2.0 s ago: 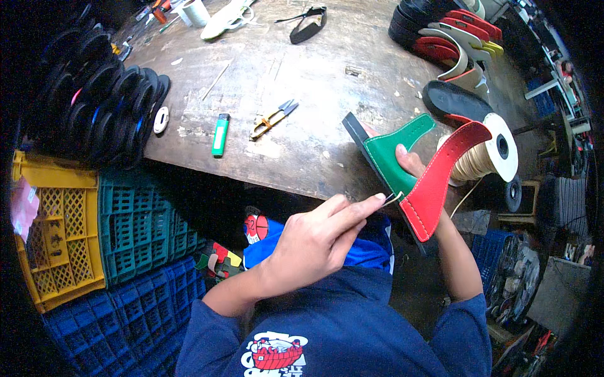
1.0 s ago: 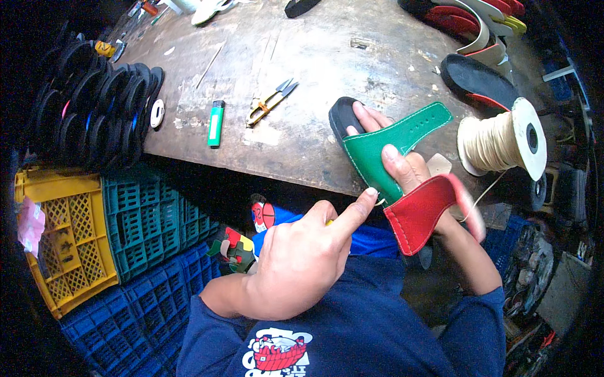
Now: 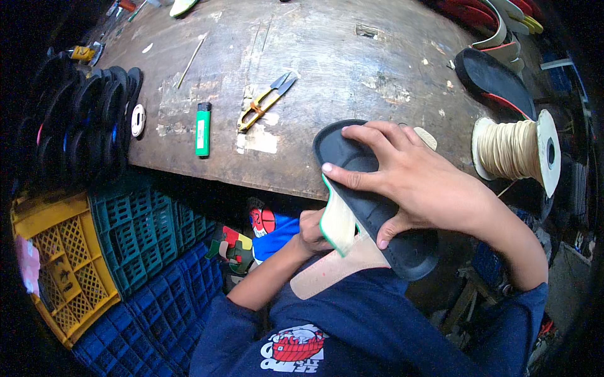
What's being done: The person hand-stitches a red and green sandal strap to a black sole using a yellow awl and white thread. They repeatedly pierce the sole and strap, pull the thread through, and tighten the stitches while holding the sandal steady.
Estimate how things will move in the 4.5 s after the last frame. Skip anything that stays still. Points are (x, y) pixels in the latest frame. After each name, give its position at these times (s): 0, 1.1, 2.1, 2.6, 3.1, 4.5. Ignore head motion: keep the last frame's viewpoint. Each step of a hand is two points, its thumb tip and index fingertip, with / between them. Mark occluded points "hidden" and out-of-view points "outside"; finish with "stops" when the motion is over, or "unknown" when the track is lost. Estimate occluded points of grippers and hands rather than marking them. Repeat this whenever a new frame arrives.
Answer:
black-soled sandal with red and green straps: (371, 205) (380, 191) (373, 181) (371, 174) (373, 175) (373, 170)
left hand: (357, 220)/(371, 200) (312, 220)/(313, 204) (363, 181)/(361, 165) (328, 193)/(327, 181) (355, 219)/(351, 206) (353, 263)/(342, 252)
right hand: (388, 232)/(332, 169) (390, 192)/(378, 180) (387, 166)/(378, 152) (375, 200)/(362, 191) (385, 202)/(369, 194) (356, 199)/(364, 188)

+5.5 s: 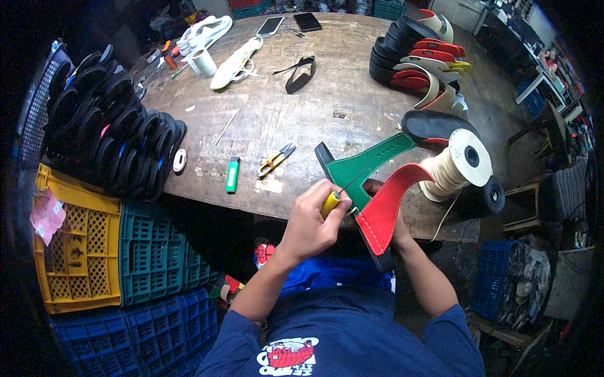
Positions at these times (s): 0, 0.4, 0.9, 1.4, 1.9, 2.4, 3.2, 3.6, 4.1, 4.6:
black-soled sandal with red and green straps: (363, 200) (373, 202) (373, 224) (370, 224) (365, 220) (366, 224) (359, 223) (362, 212) (371, 208) (375, 207)
yellow-handled awl: (331, 201) (331, 244) (333, 244) (333, 234) (320, 242) (327, 252) (323, 238) (285, 234) (333, 231) (336, 201)
length of white stitching thread: (353, 210) (357, 227) (355, 234) (353, 237) (350, 240) hidden hidden (331, 225) (357, 218) (364, 208)
left hand: (346, 201)/(340, 200) (350, 243)/(349, 237) (351, 243)/(347, 234) (353, 230)/(344, 224) (340, 237)/(337, 235) (346, 245)/(344, 238) (343, 229)/(335, 226) (289, 229)/(292, 216) (352, 229)/(347, 222) (362, 200)/(354, 197)
right hand: (366, 197)/(357, 191) (381, 207)/(373, 201) (367, 227)/(366, 220) (360, 225)/(360, 225) (364, 217)/(362, 217) (364, 224)/(365, 226) (361, 222)/(360, 224) (368, 201)/(358, 206) (365, 207)/(366, 204) (385, 204)/(379, 202)

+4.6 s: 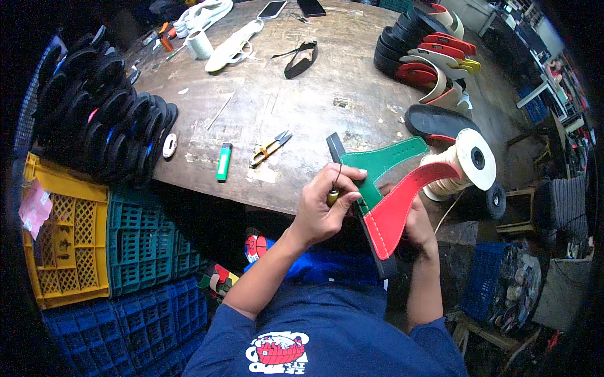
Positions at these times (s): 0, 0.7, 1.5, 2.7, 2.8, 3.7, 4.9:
black-soled sandal with red and green straps: (374, 203) (382, 195) (375, 201) (320, 211) (323, 215) (375, 207) (337, 210)
yellow-handled awl: (333, 195) (347, 192) (340, 210) (260, 249) (267, 253) hidden hidden
length of white stitching thread: (362, 204) (373, 198) hidden hidden hidden (361, 227) (327, 230)
left hand: (361, 195)/(352, 192) (372, 189)/(363, 188) (365, 206)/(361, 202) (272, 246)/(261, 229) (277, 247)/(270, 226) (330, 242)/(356, 210) (310, 256)/(322, 229)
right hand: (384, 199)/(377, 197) (366, 167)/(362, 169) (352, 162)/(353, 166) (301, 221)/(304, 174) (306, 208)/(304, 177) (369, 173)/(336, 163) (327, 214)/(313, 194)

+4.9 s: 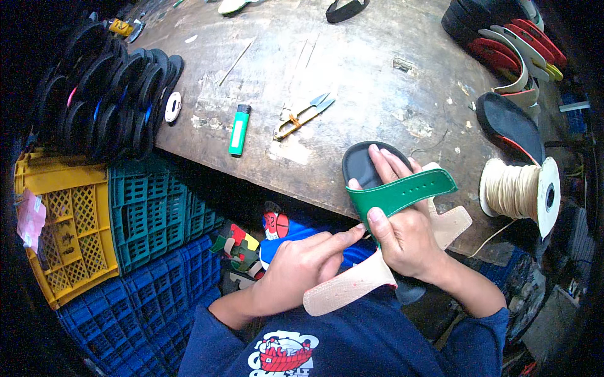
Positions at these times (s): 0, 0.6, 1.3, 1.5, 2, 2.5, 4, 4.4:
black-soled sandal with red and green straps: (382, 212) (378, 226) (374, 226) (381, 215) (392, 228) (379, 205) (376, 211) (374, 211)
left hand: (339, 257)/(359, 229) (345, 248)/(352, 234) (367, 234)/(381, 206) (352, 224)/(350, 200) (383, 211)/(388, 189) (353, 203)/(356, 195) (341, 266)/(341, 264) (330, 263)/(336, 272)
right hand: (369, 216)/(355, 185) (385, 256)/(347, 195) (385, 253)/(347, 197) (393, 224)/(364, 192) (411, 217)/(409, 194) (382, 217)/(371, 208) (380, 202)/(386, 197) (373, 204)/(384, 195)

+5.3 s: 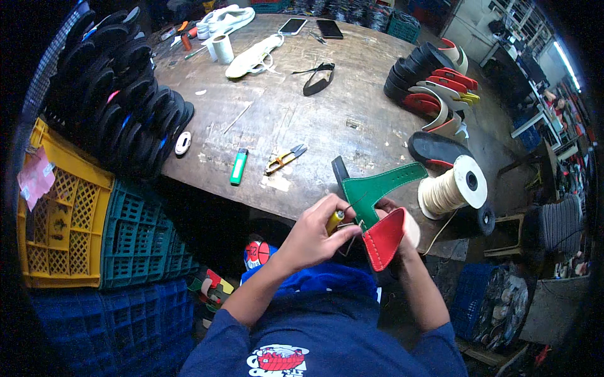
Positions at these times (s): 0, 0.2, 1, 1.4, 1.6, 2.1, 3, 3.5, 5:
black-soled sandal with red and green straps: (368, 212) (371, 213) (374, 218) (379, 231) (376, 235) (376, 235) (370, 221) (372, 220) (380, 214)
yellow-handled awl: (335, 220) (338, 215) (337, 236) (325, 257) (330, 257) (330, 242) (296, 236) (333, 232) (343, 201)
length of white stitching thread: (351, 243) (354, 238) (364, 228) (356, 242) (345, 224) (351, 238) (338, 228) (352, 223) (308, 194)
left hand: (357, 230)/(349, 216) (356, 216)/(352, 210) (356, 234)/(351, 231) (347, 254)/(346, 249) (355, 255)/(352, 248) (358, 243)/(348, 230) (286, 209)/(301, 208) (354, 231)/(348, 220) (370, 200)/(363, 199)
right hand: (370, 211)/(359, 205) (369, 209)/(360, 203) (371, 223)/(370, 220) (369, 227)/(372, 230) (366, 225)/(368, 231) (359, 228)/(369, 228) (362, 219)/(367, 207) (366, 220)/(369, 206) (361, 169)/(355, 168)

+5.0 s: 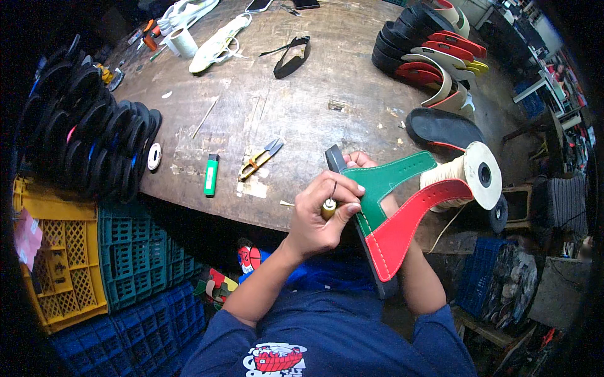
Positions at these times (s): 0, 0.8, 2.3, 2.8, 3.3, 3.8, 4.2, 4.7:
black-soled sandal with red and green straps: (374, 217) (370, 221) (319, 220) (378, 220) (381, 223) (377, 223) (345, 231) (338, 227)
yellow-handled awl: (328, 207) (328, 225) (243, 258) hidden hidden hidden hidden hidden
length of white stitching thread: (286, 204) (288, 199) (268, 238) (357, 237) (366, 232) (364, 234) (336, 245) (327, 243)
left hand: (360, 204)/(352, 203) (357, 220)/(355, 216) (248, 260)/(241, 243) (321, 267)/(336, 241) (333, 254)/(358, 225) (326, 260)/(353, 228) (315, 269)/(330, 239) (309, 267)/(323, 243)
right hand: (350, 162)/(342, 161) (352, 162)/(346, 168) (299, 224)/(302, 176) (366, 195)/(338, 170) (375, 193)/(339, 171) (372, 196)/(338, 172) (343, 221)/(316, 204) (330, 227)/(312, 209)

